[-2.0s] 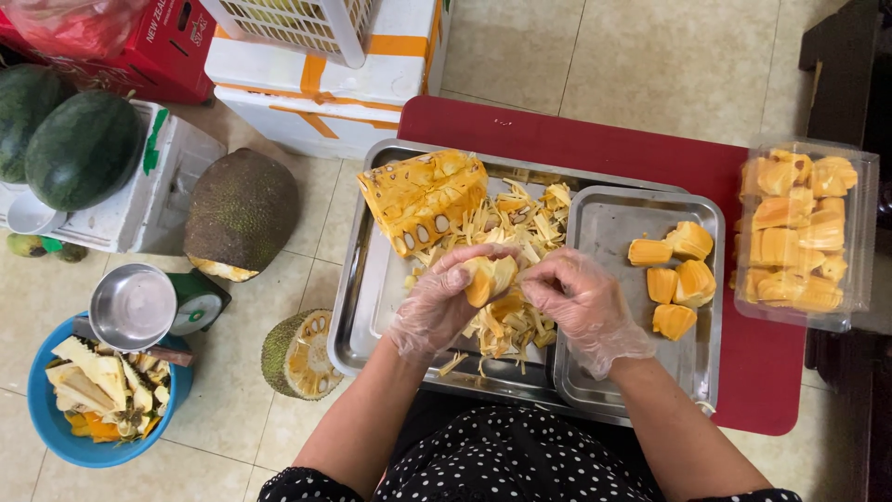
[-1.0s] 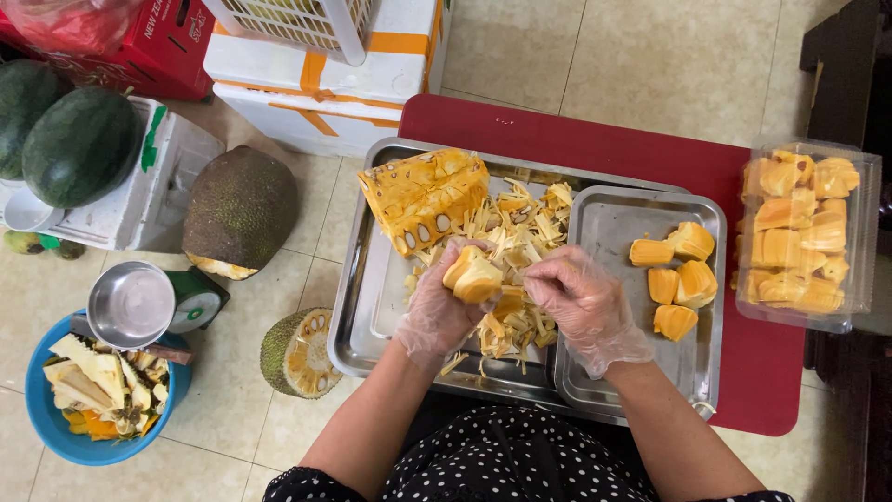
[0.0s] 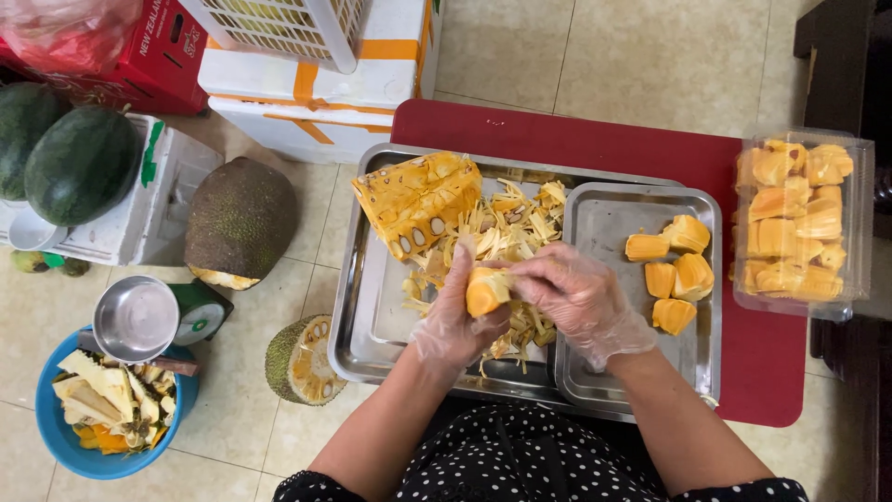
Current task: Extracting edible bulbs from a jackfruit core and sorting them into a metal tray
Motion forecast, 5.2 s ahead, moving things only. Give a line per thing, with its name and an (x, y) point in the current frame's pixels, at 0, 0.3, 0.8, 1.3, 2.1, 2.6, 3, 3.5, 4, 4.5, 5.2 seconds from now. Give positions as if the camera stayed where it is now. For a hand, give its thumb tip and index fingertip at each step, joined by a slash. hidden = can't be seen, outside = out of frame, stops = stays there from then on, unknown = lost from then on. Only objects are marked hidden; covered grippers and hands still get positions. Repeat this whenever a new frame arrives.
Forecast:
left hand: (466, 244)/(507, 267) (482, 280)/(505, 255) (483, 285)/(498, 253) (504, 295)/(507, 255) (507, 296)/(502, 252) (512, 294)/(505, 254) (503, 291)/(507, 260) (502, 288)/(506, 255) (512, 298)/(512, 263) (508, 298)/(518, 270) (505, 290)/(516, 266)
right hand: (514, 275)/(508, 263) (518, 287)/(514, 274) (517, 295)/(524, 290) (529, 293)/(532, 290) (521, 289)/(525, 292) (518, 279)/(531, 291) (515, 279)/(528, 292) (520, 274)/(526, 277) (521, 281)/(533, 287) (522, 284)/(532, 288) (519, 284)/(523, 283)

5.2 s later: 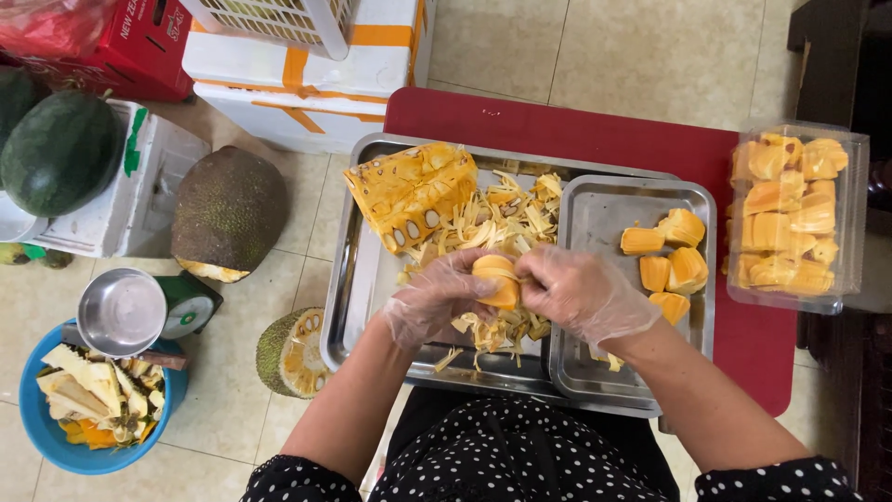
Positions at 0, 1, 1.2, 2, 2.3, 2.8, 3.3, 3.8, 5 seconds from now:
orange jackfruit bulb: (496, 280) (501, 278) (500, 281) (514, 298) (503, 280) (455, 256) (465, 265) (469, 268) (458, 268)
left hand: (502, 285)/(513, 261) (520, 303)/(520, 254) (523, 308)/(522, 261) (527, 331)/(531, 286) (517, 312)/(512, 257) (483, 285)/(465, 229) (480, 287)/(465, 245) (487, 279)/(469, 242) (465, 295)/(457, 242)
right hand: (516, 279)/(520, 278) (520, 271)/(531, 281) (525, 271)/(530, 283) (531, 253)/(543, 271) (554, 246)/(569, 246) (529, 260)/(543, 255) (462, 273)/(478, 277) (503, 258)/(513, 269) (497, 266)/(498, 263)

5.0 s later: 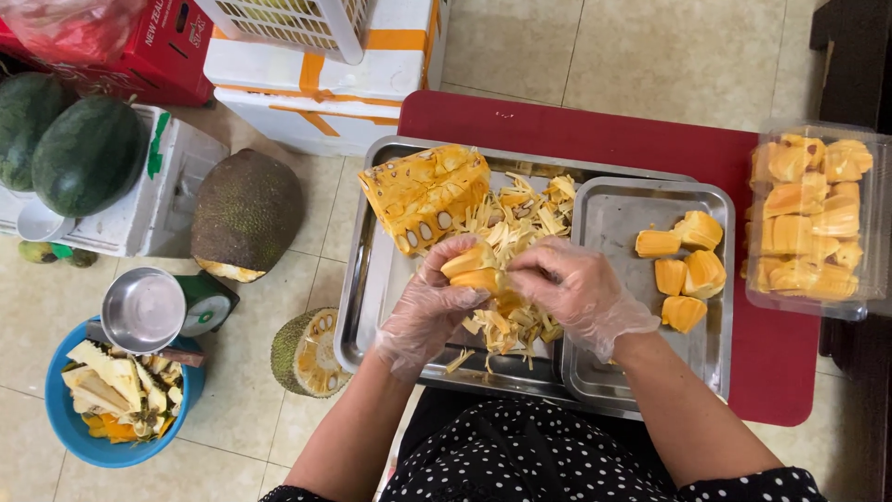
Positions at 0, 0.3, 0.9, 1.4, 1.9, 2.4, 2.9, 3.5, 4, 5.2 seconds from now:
orange jackfruit bulb: (471, 271) (462, 272) (460, 284) (476, 305) (442, 288) (441, 279) (473, 277) (460, 268) (652, 304) (661, 300)
jackfruit bulb with pale fibers: (628, 355) (628, 355) (628, 355) (628, 355) (628, 355) (628, 355) (628, 355) (628, 355) (628, 355) (546, 327)
left hand: (478, 298)/(470, 245) (461, 290)/(463, 239) (441, 267)/(459, 241) (468, 300)/(470, 272) (415, 270)/(454, 252) (418, 267)/(456, 253) (439, 267)/(471, 250) (432, 259)/(460, 243) (661, 317)/(648, 276) (533, 308)/(538, 284)
right hand: (510, 270)/(511, 266) (516, 286)/(510, 234) (503, 289)/(499, 284) (520, 309)/(521, 301) (514, 315)/(490, 297) (517, 328)/(503, 270) (524, 326)/(521, 268) (594, 326)/(592, 277) (815, 335)/(819, 315) (566, 342)/(550, 282)

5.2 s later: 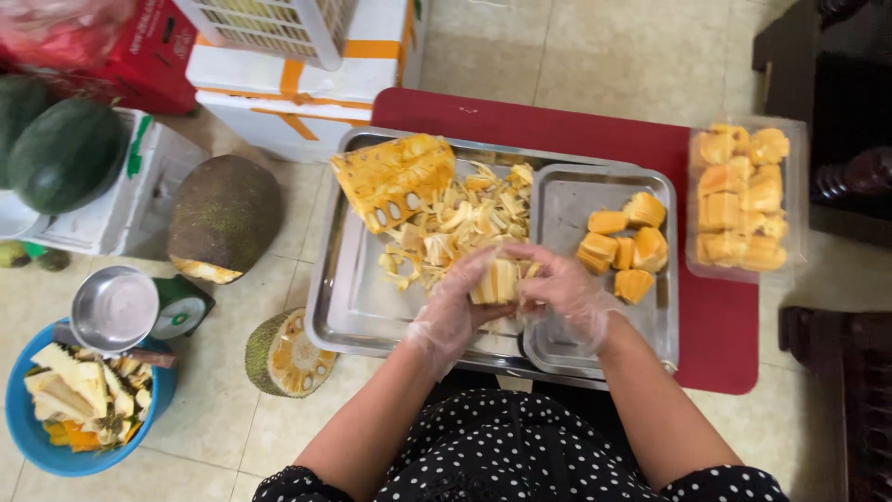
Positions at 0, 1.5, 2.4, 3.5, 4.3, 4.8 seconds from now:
jackfruit bulb with pale fibers: (499, 280) (464, 246) (455, 247) (472, 264) (453, 244) (459, 244)
left hand: (486, 261)/(493, 244) (460, 233)/(467, 217) (450, 232)/(453, 233) (466, 250)/(478, 234) (482, 278)/(458, 219) (481, 265)/(456, 212)
right hand: (518, 295)/(503, 241) (487, 260)/(499, 266) (470, 260)/(476, 260) (501, 209)/(511, 218) (482, 246)/(483, 227) (480, 248)/(484, 233)

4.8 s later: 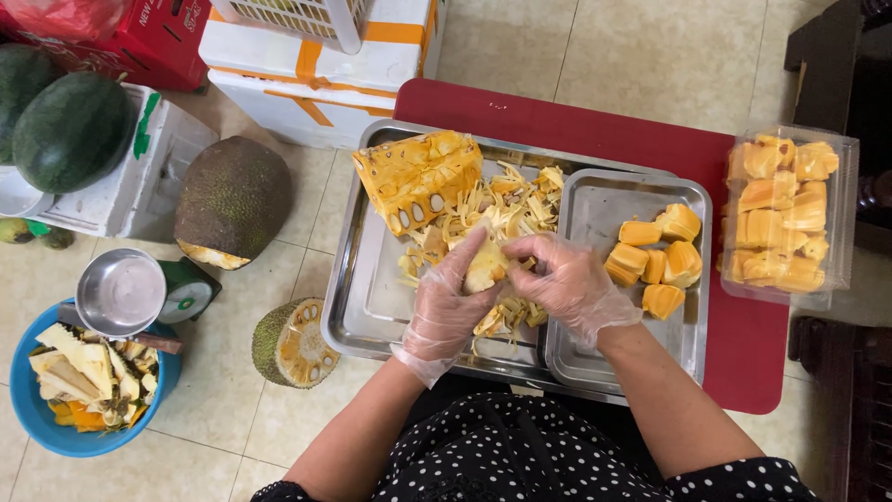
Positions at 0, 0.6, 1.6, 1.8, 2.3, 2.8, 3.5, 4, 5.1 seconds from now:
jackfruit bulb with pale fibers: (485, 265) (488, 270) (464, 263) (465, 264) (466, 266) (480, 277) (474, 260) (479, 267) (447, 258)
left hand: (502, 283)/(479, 225) (496, 287)/(494, 235) (455, 254)/(455, 226) (457, 251)/(455, 227) (461, 256)/(455, 229) (484, 268)/(475, 238) (492, 283)/(473, 231) (491, 294)/(480, 239) (441, 253)/(442, 236)
right hand: (503, 265)/(507, 249) (503, 272)/(506, 261) (534, 250)/(524, 248) (477, 271)/(494, 257) (483, 262)/(498, 265) (507, 243)/(518, 255) (495, 266)/(496, 256) (503, 275)/(500, 268) (520, 252)/(524, 258)

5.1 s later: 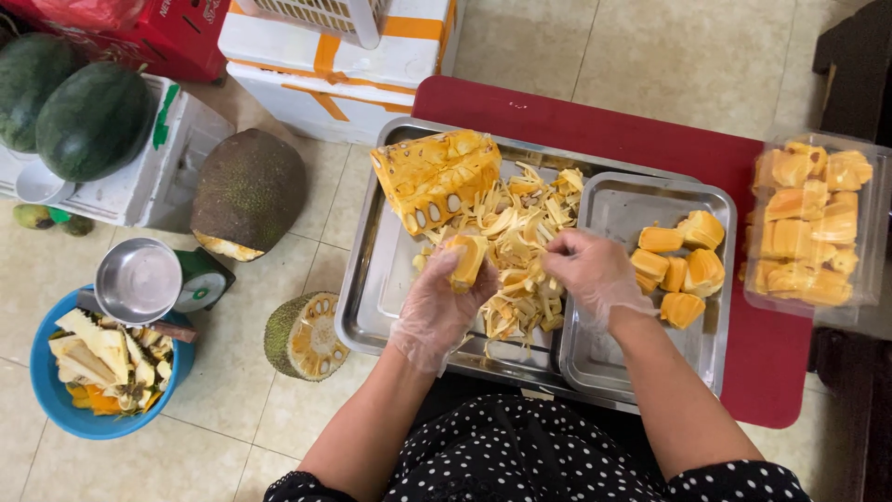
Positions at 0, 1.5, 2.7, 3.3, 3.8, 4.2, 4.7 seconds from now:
jackfruit bulb with pale fibers: (464, 259) (482, 248) (481, 253) (491, 256) (460, 232) (479, 241) (495, 250)
left hand: (459, 255)/(460, 237) (481, 256)/(456, 209) (480, 257)/(459, 233) (500, 279)/(478, 245) (462, 244)/(450, 229) (485, 253)/(463, 229) (501, 270)/(479, 239)
right hand: (538, 255)/(542, 262) (504, 259)/(515, 261) (517, 269)/(511, 257) (526, 263)/(522, 254) (507, 273)/(506, 266) (524, 244)/(525, 242) (518, 241)/(522, 239)

